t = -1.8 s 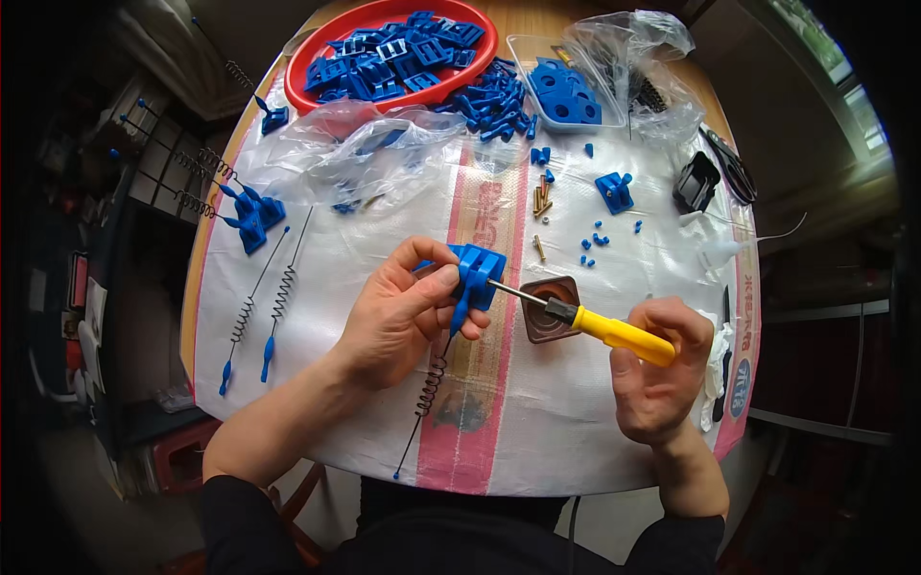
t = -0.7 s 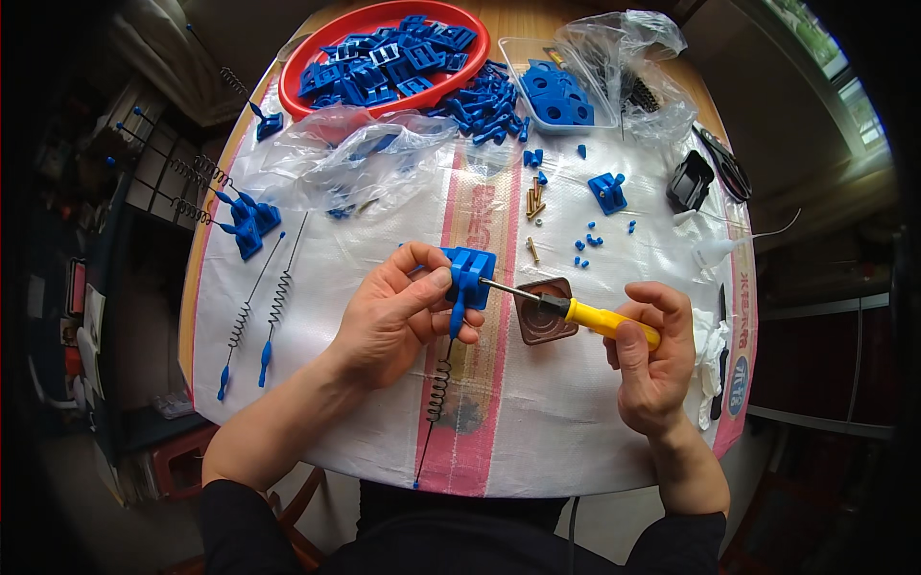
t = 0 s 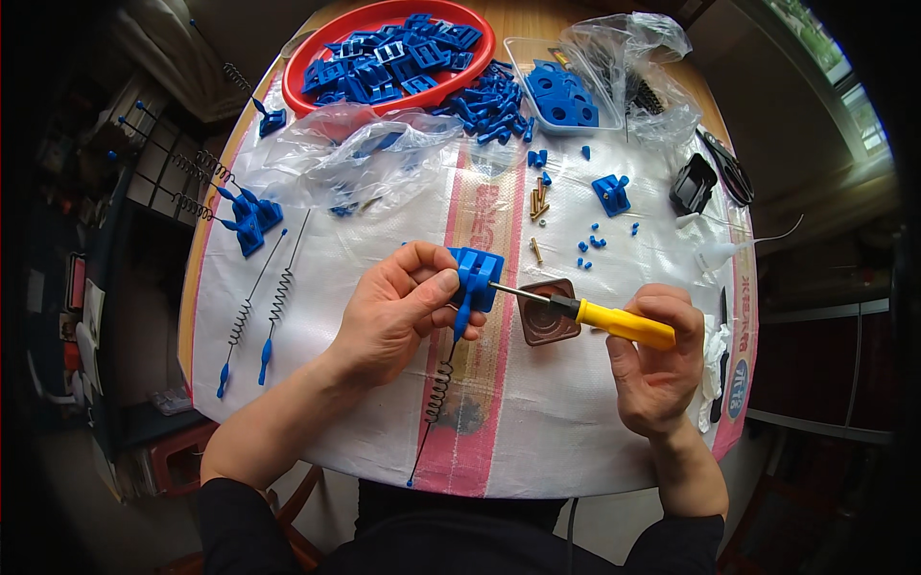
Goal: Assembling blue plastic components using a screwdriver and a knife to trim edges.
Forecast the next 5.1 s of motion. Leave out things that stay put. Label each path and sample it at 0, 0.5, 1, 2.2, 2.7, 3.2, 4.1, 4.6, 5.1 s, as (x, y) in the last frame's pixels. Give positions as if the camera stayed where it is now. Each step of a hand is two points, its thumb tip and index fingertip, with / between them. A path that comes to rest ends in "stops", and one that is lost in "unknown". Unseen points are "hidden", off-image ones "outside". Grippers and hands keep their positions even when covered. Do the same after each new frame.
yellow-handled screwdriver: (587, 312) (579, 312) (572, 315) (645, 283) stops
spring wire rod with blue ends: (437, 391) (434, 387) (428, 381) (414, 388) (412, 385) (413, 386) (421, 396) (571, 335) (618, 291)
left hand: (448, 268)/(454, 264) (445, 265)/(454, 263) (438, 260)/(449, 260) (448, 280)/(458, 278) (445, 273)/(454, 275) (444, 271)/(454, 275) (465, 286)/(465, 283) (470, 301)/(465, 290) (412, 242)/(407, 236)
right hand: (610, 342)/(646, 288) (615, 343)/(629, 299) (589, 339)/(604, 320) (516, 457)/(521, 434) (584, 427)/(575, 410) (611, 422)/(607, 406) (476, 360)/(463, 338) (504, 316)/(510, 301) (539, 290)/(545, 275)

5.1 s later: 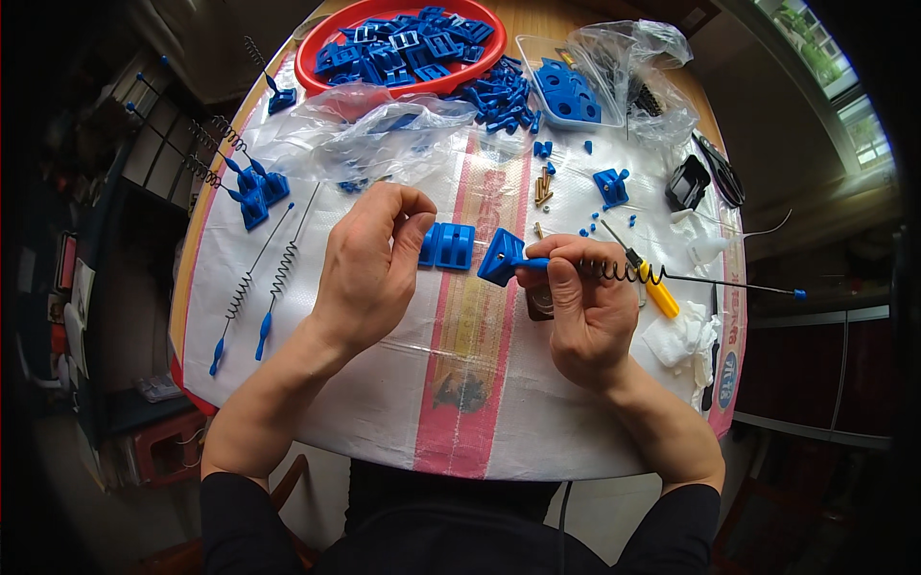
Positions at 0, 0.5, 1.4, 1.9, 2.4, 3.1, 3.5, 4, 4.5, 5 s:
blue plastic slotted base: (501, 257) (491, 303) (512, 273) (479, 257) (454, 256) (479, 300) (476, 302) stops
spring wire rod with blue ends: (622, 270) (602, 286) (636, 253) (604, 292) (627, 261) (613, 199) (499, 271) (306, 308) (295, 285) (290, 286)
left hand: (425, 217)/(420, 212) (398, 196)/(405, 190) (509, 230)/(521, 194) (474, 255)/(499, 231) (445, 249)/(460, 230) (470, 313)/(490, 272) (489, 323)/(495, 309) (301, 332)/(297, 316) (226, 313)/(232, 302) (265, 359)/(257, 348)
right hand: (548, 267)/(553, 253) (535, 292)/(538, 281) (568, 261)/(565, 254) (532, 284)/(533, 260) (560, 261)/(556, 245) (571, 247)/(559, 242) (484, 356)/(484, 350) (488, 340)/(495, 337) (493, 335)/(496, 330) (495, 331)/(500, 329)

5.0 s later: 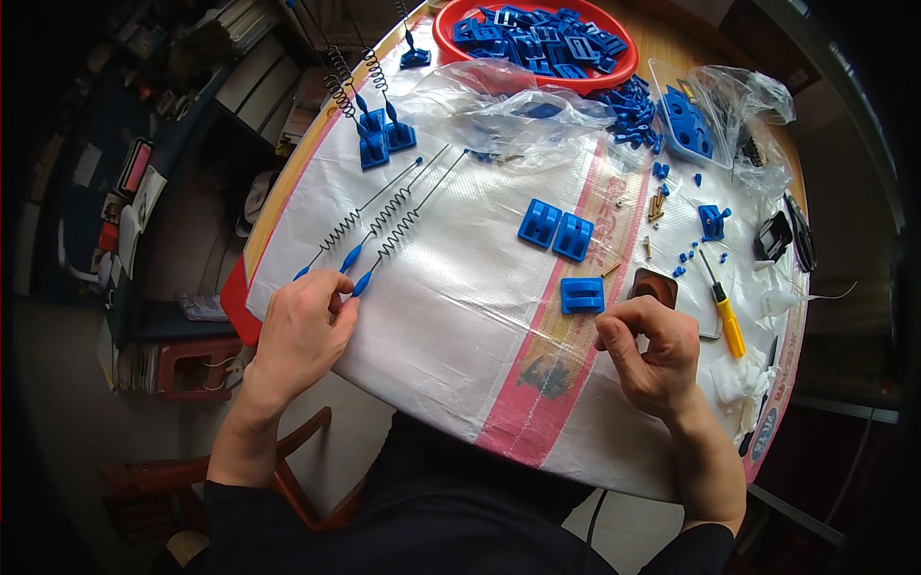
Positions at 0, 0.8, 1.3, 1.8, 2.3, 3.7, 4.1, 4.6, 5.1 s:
blue plastic slotted base: (581, 295) (581, 295) (581, 295) (581, 295) (574, 283) (585, 243) (595, 255) (605, 299) (601, 302)
blue square pad with round hole: hidden hidden hidden hidden hidden (583, 243) (596, 253) (603, 302) (598, 305)
spring wire rod with blue ends: (397, 233) (392, 217) (396, 215) (395, 210) stops
spring wire rod with blue ends: (340, 230) (352, 212) (382, 210) (382, 205) stops
black-handled knife: hidden hidden hidden hidden hidden (756, 401) (800, 409) (644, 308) (641, 325)
left hand: (351, 298)/(345, 284) (316, 258)/(318, 243) (356, 251)/(353, 221) (447, 254)/(451, 212) (564, 301)/(564, 270) (587, 250)/(605, 223) (613, 276)/(624, 262) (616, 305)/(629, 299) (612, 297)/(615, 284)
right hand: (600, 323)/(603, 323) (601, 325)/(606, 326) (623, 318)/(627, 319) (688, 287)/(693, 279) (626, 309)/(631, 265) (765, 403)/(767, 404) (798, 421)/(794, 417) (637, 331)/(643, 305) (631, 348)/(632, 309)

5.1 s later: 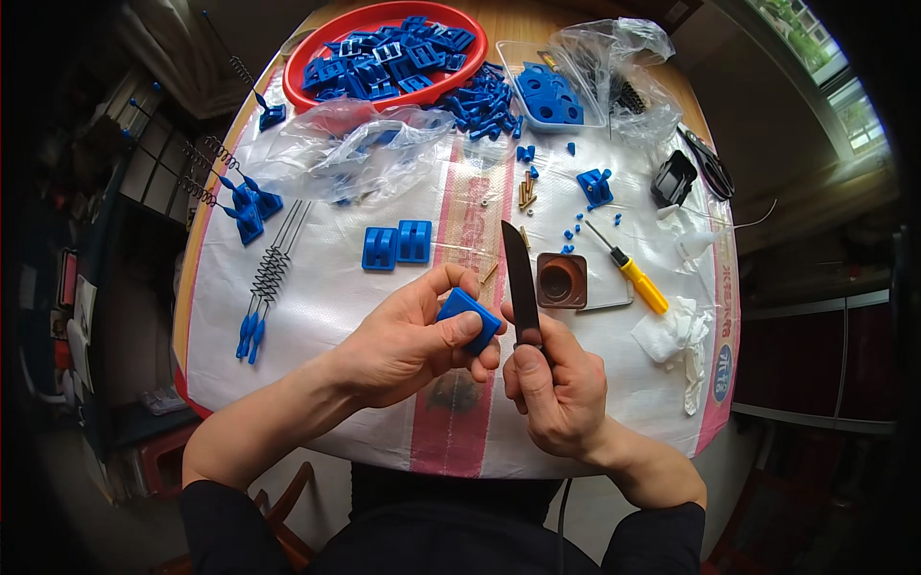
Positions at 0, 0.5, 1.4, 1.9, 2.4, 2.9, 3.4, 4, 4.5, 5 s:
blue plastic slotted base: (469, 318) (466, 325) (463, 328) (463, 328) (465, 337) (468, 347) (463, 331) (458, 310) stops
blue square pad with round hole: (469, 321) (465, 328) (463, 332) (464, 332) (466, 341) (469, 351) (464, 335) (459, 317) (473, 318) (459, 316)
black-handled knife: (527, 323) (511, 331) (506, 335) (505, 335) (505, 342) (503, 351) (495, 345) (492, 337) (493, 327) (470, 292)
left hand: (478, 311)/(485, 293) (482, 339)/(494, 318) (485, 342)/(494, 328) (486, 344)/(495, 325) (488, 350)/(491, 338) (491, 368)/(493, 349) (486, 364)/(495, 331) (473, 322)/(495, 291) (470, 318)/(499, 296) (501, 313)/(505, 325)
right hand: (518, 351)/(510, 312) (509, 352)/(498, 328) (498, 359)/(494, 317) (497, 359)/(493, 313) (494, 364)/(501, 307) (494, 377)/(498, 306) (495, 370)/(499, 288) (492, 364)/(501, 286) (487, 350)/(485, 345) (470, 363)/(467, 360)

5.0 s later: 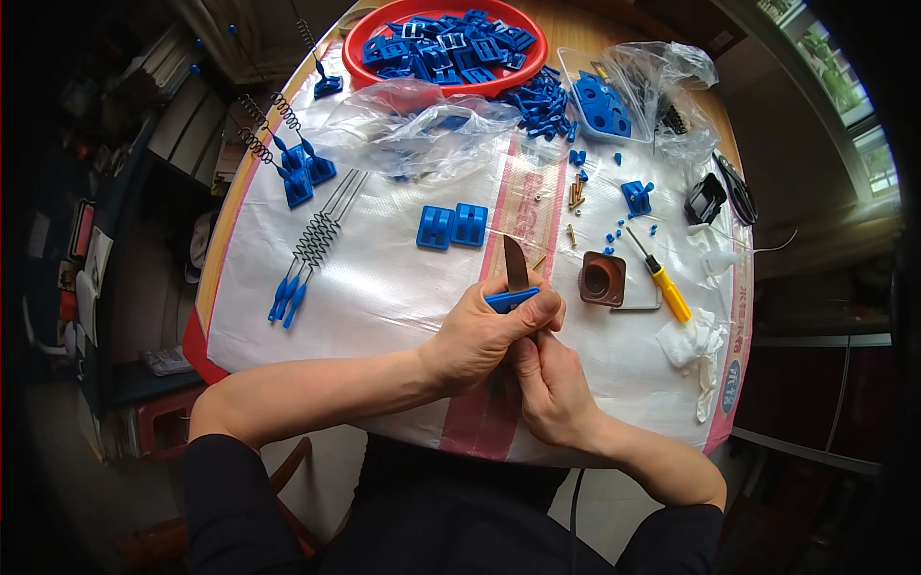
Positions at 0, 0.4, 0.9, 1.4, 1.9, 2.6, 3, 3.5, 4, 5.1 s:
blue plastic slotted base: (509, 298) (522, 296) (508, 283) (512, 293) (508, 293) (512, 297) (502, 285) (501, 238) (502, 193) (496, 187)
blue square pad with round hole: (512, 300) (525, 300) (589, 285) (561, 315) (549, 301) (560, 311) (542, 292) (556, 301) (552, 306) (542, 316)
black-handled knife: (518, 280) (516, 279) (582, 292) (570, 301) (634, 322) (628, 308) (618, 310) (615, 306) (613, 309) (608, 317)
left hand: (554, 301)/(552, 314) (552, 292)/(560, 291) (474, 229)/(537, 252) (489, 240)/(552, 263) (545, 314)/(547, 271) (544, 291)/(554, 296) (552, 298)/(538, 287) (524, 232)/(526, 227) (506, 168)/(505, 163) (542, 322)/(549, 316)
right hand: (513, 347)/(506, 345) (526, 330)/(508, 359) (589, 296)/(555, 321) (583, 322)/(587, 281) (588, 316)/(593, 285) (585, 303)/(577, 307) (583, 300)/(565, 306) (581, 302)/(569, 313) (580, 306)/(568, 323) (567, 328)/(561, 332)

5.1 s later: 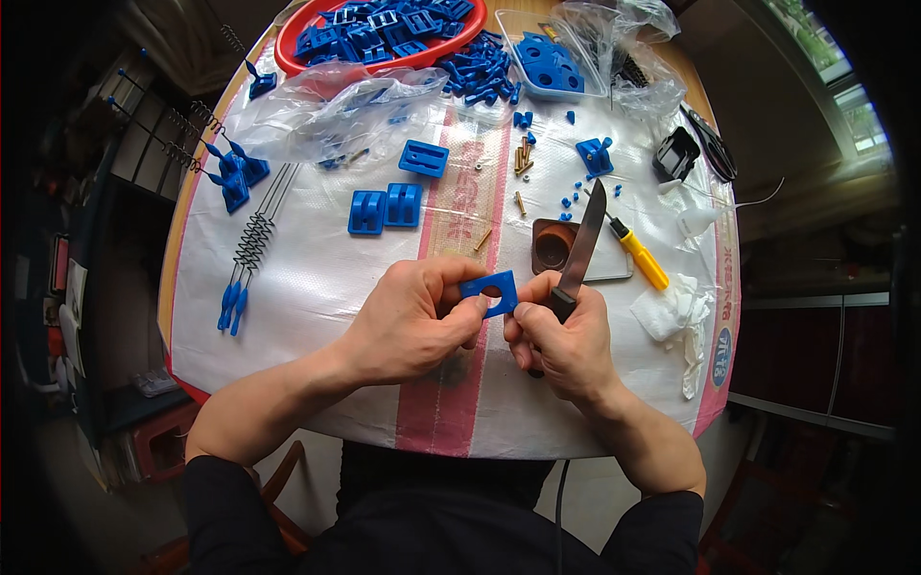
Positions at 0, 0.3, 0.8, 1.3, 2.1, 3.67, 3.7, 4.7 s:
left hand: (487, 302)/(498, 294) (488, 308)/(501, 303) (492, 308)/(505, 305) (484, 296)/(503, 305) (477, 302)/(506, 304) (478, 286)/(488, 285) (476, 285)/(487, 286) (487, 313)/(488, 293)

